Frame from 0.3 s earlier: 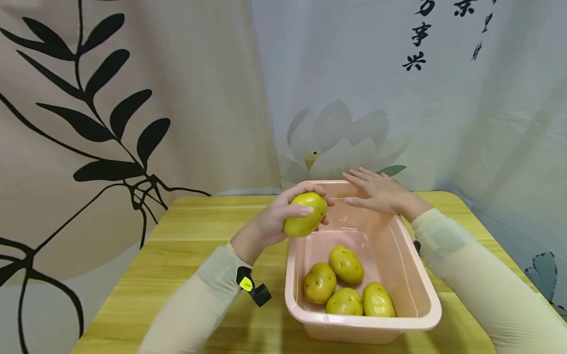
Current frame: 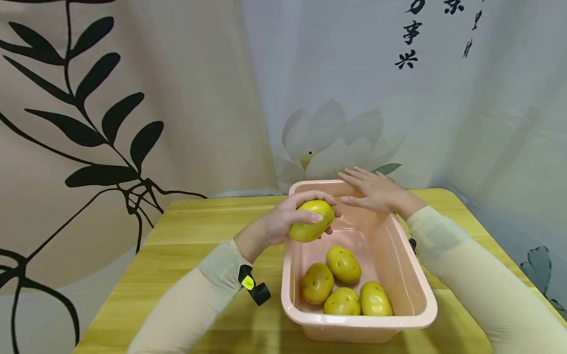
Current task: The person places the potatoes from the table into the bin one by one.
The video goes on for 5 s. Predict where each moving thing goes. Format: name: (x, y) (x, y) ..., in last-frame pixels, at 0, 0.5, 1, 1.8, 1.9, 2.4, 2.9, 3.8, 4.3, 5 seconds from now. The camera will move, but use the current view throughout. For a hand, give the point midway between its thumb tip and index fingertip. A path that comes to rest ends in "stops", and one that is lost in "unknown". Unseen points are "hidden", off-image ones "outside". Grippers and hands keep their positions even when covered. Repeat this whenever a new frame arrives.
yellow potato: (311, 220) (317, 230) (327, 232) (330, 235) (330, 236) (330, 239) (355, 270) stops
left hand: (323, 212) (333, 227) (345, 230) (347, 237) (347, 237) (346, 239) (345, 233) (347, 226) (339, 224) (297, 216)

